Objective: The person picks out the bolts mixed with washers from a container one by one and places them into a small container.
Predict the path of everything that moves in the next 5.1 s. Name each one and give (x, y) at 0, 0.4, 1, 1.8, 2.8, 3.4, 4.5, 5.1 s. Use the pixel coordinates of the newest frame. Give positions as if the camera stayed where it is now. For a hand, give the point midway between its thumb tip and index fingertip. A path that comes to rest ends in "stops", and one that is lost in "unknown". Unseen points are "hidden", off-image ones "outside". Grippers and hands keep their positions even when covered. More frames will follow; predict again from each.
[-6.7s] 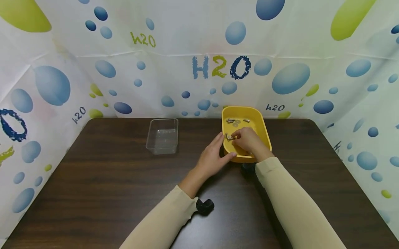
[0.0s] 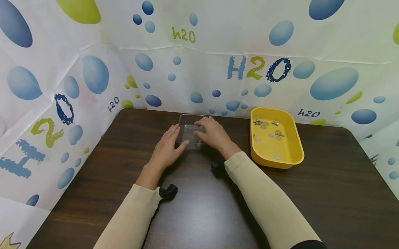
right hand: (190, 129) (201, 125) (234, 127) (265, 123) (265, 128) (257, 135) (250, 136) (249, 137)

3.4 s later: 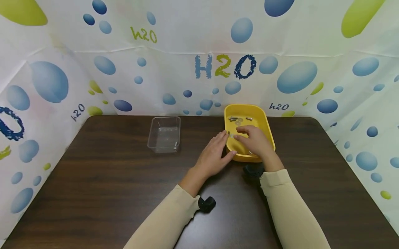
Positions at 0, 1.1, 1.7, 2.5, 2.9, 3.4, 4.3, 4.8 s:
right hand: (231, 133) (224, 134) (224, 135) (226, 139) (225, 139) (225, 137) (225, 135) (225, 132)

